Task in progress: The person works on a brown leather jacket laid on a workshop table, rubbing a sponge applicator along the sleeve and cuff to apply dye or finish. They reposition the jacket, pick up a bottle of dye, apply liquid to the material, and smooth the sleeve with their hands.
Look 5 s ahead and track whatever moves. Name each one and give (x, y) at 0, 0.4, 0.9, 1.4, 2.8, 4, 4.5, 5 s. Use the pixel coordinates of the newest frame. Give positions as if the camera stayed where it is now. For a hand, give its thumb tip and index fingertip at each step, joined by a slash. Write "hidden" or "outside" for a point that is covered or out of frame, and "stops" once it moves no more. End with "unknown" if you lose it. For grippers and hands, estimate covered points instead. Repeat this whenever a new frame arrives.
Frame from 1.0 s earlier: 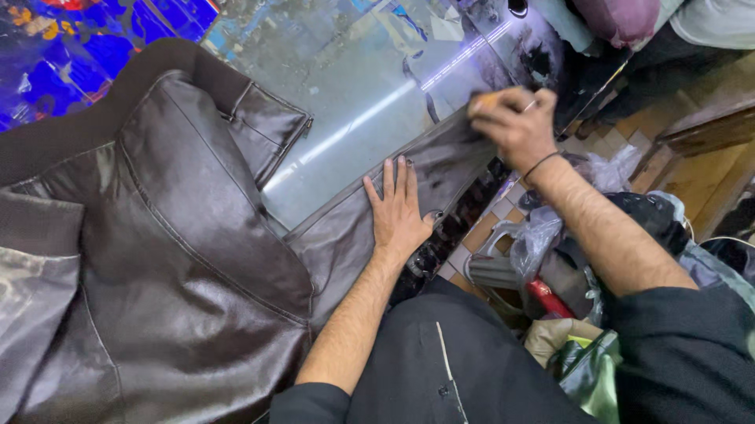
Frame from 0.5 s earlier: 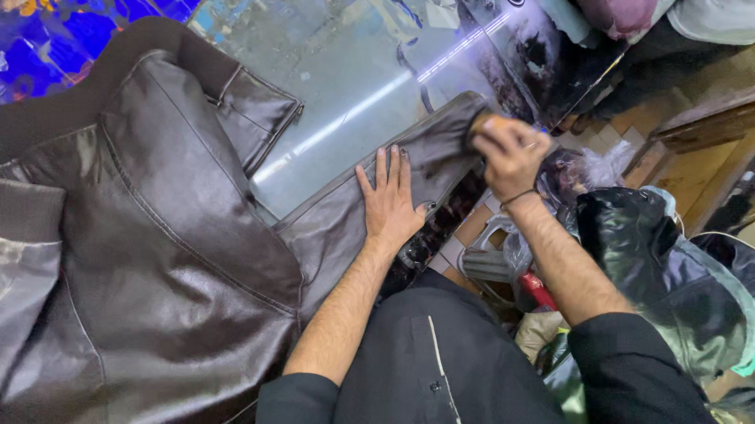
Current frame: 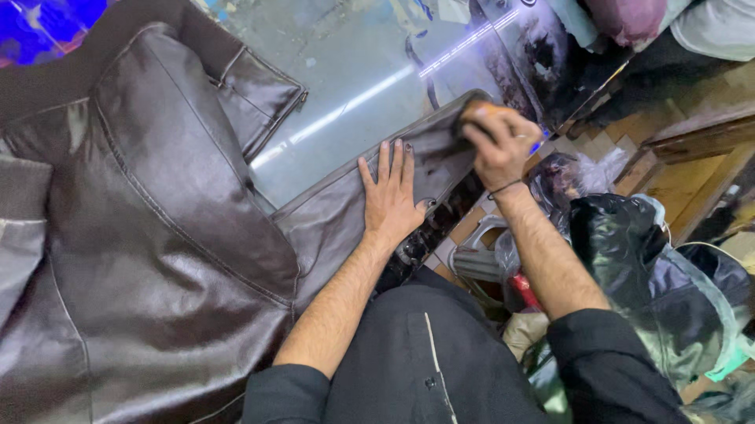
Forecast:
brown leather jacket: (179, 236) (179, 236) (179, 236) (185, 261) (213, 250) (210, 250) (202, 254) (202, 258)
orange sponge stained with black dye: (478, 115) (504, 82) (505, 126) (543, 62) stops
left hand: (427, 204)/(407, 148) (424, 206)/(404, 150) (410, 212)/(397, 158) (348, 263)/(339, 237) (280, 317)/(282, 276) (374, 168)/(375, 137) (406, 154)/(405, 110) (420, 147)/(419, 136)
right hand: (489, 126)/(478, 115) (496, 97)/(483, 87) (498, 140)/(494, 135) (526, 96)/(546, 75) (445, 52)/(436, 29) (470, 92)/(468, 73) (441, 87)/(450, 70) (442, 85)/(449, 65)

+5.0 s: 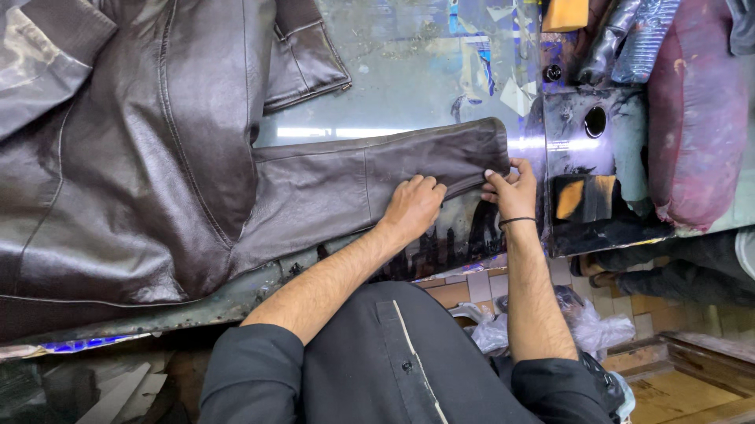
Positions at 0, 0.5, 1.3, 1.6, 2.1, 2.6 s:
left hand: (435, 205)/(440, 195) (430, 211)/(450, 197) (427, 210)/(423, 160) (423, 208)/(418, 159) (404, 209)/(398, 156) (316, 218)/(331, 194)
right hand: (486, 164)/(503, 152) (489, 178)/(510, 173) (475, 209)/(465, 193) (465, 171)/(472, 131) (454, 186)/(460, 155) (414, 234)/(407, 199)

